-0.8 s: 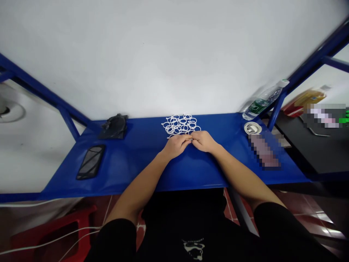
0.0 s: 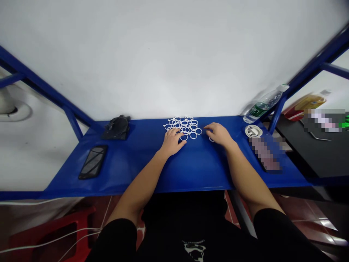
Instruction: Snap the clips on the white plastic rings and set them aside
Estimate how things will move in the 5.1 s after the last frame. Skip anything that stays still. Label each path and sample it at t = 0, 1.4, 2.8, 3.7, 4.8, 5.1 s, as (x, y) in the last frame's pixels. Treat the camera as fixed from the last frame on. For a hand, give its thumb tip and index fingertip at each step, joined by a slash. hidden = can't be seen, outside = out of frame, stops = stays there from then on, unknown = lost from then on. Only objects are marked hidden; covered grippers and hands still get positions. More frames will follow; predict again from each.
white plastic ring: (193, 135) (183, 137) (186, 140) (217, 130) (215, 138) (215, 138)
left hand: (184, 141)/(184, 135) (180, 135)/(181, 135) (181, 139)/(188, 137) (185, 140)/(186, 135) (186, 143)/(185, 135) (186, 144)/(186, 135)
right hand: (207, 131)/(203, 128) (188, 142)/(182, 146) (188, 141)/(188, 140) (220, 128)/(218, 128) (212, 136)/(208, 133) (202, 134)/(198, 130)

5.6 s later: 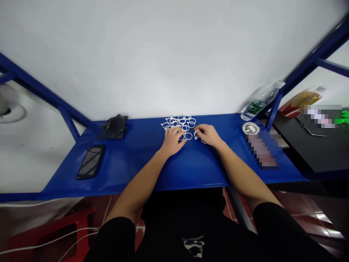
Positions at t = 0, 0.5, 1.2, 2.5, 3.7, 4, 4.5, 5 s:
white plastic ring: (197, 135) (190, 139) (188, 140) (210, 125) (214, 134) stops
left hand: (185, 139)/(186, 133) (190, 143)/(190, 143) (186, 140)/(190, 138) (183, 139)/(184, 134) (186, 140)/(186, 137) stops
right hand: (197, 131)/(193, 132) (191, 135)/(185, 133) (187, 139)/(189, 142) (211, 123)/(206, 122) (190, 139)/(188, 137) (189, 137)/(187, 135) (190, 140)/(187, 138) (191, 140)/(187, 140)

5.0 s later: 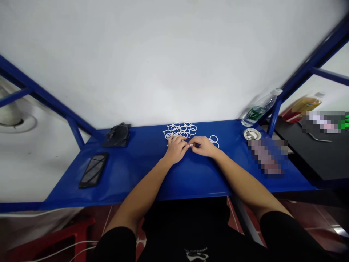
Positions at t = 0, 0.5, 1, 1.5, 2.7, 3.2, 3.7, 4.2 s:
white plastic ring: (190, 145) (203, 137) (211, 137) stops
white plastic ring: hidden hidden (183, 140) (189, 140) (214, 128) (217, 139) stops
white plastic ring: hidden hidden hidden hidden (172, 144) (171, 145) (188, 146) (189, 147)
left hand: (188, 146)/(188, 147) (183, 144)/(181, 142) (184, 142)/(184, 144) (188, 145)/(189, 146) (174, 140)/(172, 138) (170, 144)/(167, 147) (186, 143)/(186, 143) (185, 145)/(187, 144)
right hand: (193, 147)/(189, 147) (206, 136)/(201, 137) (214, 130)/(208, 128) (193, 140)/(187, 137) (215, 128)/(210, 124) (212, 125)/(210, 127) (187, 145)/(188, 147) (186, 145)/(190, 149)

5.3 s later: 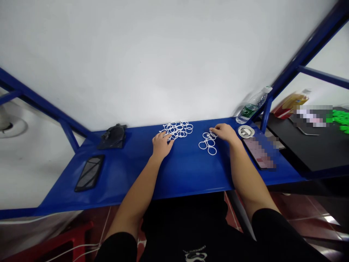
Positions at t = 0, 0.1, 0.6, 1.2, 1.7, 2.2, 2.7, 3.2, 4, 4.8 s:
white plastic ring: hidden (169, 139) (180, 140) (188, 146) (188, 146) (189, 148) (202, 137) hidden hidden hidden
white plastic ring: hidden hidden hidden (162, 139) (162, 139) (162, 139) (162, 138) (162, 138) (186, 145) (191, 138)
left hand: (172, 140)/(172, 135) (171, 140)/(171, 136) (182, 143)/(182, 145) (189, 149)/(187, 151) (189, 150)/(187, 152) (190, 151)/(188, 153) (165, 136)/(166, 134) (164, 139)/(165, 137) (185, 142)/(186, 143) (184, 143)/(184, 141)
right hand: (210, 129)/(213, 133) (211, 127)/(213, 130) (188, 141)/(187, 137) (191, 142)/(190, 146) (191, 145)/(190, 148) (192, 146)/(189, 149) (203, 132)/(196, 131) (203, 132)/(197, 131) (188, 144)/(184, 143) (196, 138)/(189, 136)

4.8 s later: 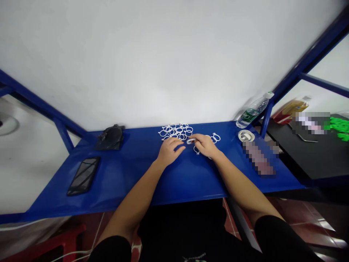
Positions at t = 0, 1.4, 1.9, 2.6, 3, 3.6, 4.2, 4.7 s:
white plastic ring: hidden (184, 141) (188, 150) (199, 140) (205, 142) hidden hidden hidden
white plastic ring: hidden hidden hidden hidden (175, 142) (189, 146) (189, 146) (207, 139)
left hand: (184, 146)/(184, 144) (183, 143)/(183, 138) (186, 147)/(186, 149) (179, 144)/(179, 139) (176, 144)/(176, 146) (189, 151)/(190, 152) (188, 152)/(190, 150) (183, 149)/(181, 144)
right hand: (196, 141)/(189, 140) (188, 145)/(187, 145) (189, 147)/(188, 150) (201, 138)/(194, 135) (205, 133)/(201, 130) (193, 144)/(190, 146) (195, 145)/(192, 148) (210, 134)/(203, 133)

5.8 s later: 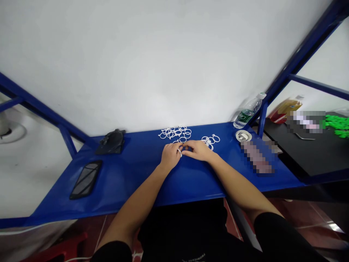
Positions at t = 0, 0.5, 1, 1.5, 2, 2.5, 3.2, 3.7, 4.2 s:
white plastic ring: (179, 152) (182, 150) (180, 151) (184, 151) (186, 151) (199, 142) hidden hidden hidden
white plastic ring: (176, 143) (176, 143) (176, 143) (176, 143) (176, 143) (176, 142) (188, 146) (189, 149) (192, 149)
left hand: (180, 147)/(182, 145) (182, 151)/(183, 138) (181, 151)/(180, 137) (182, 150)/(184, 141) (186, 153)/(187, 145) (178, 148)/(177, 147) (188, 152)/(188, 153) (188, 153)/(188, 154) (190, 155)/(193, 152)
right hand: (182, 152)/(182, 148) (186, 149)/(181, 147) (184, 151)/(179, 152) (187, 152)/(185, 152) (189, 152)/(186, 155) (201, 139)/(196, 140) (191, 147)/(190, 149) (193, 146)/(193, 150) (195, 145)/(192, 150)

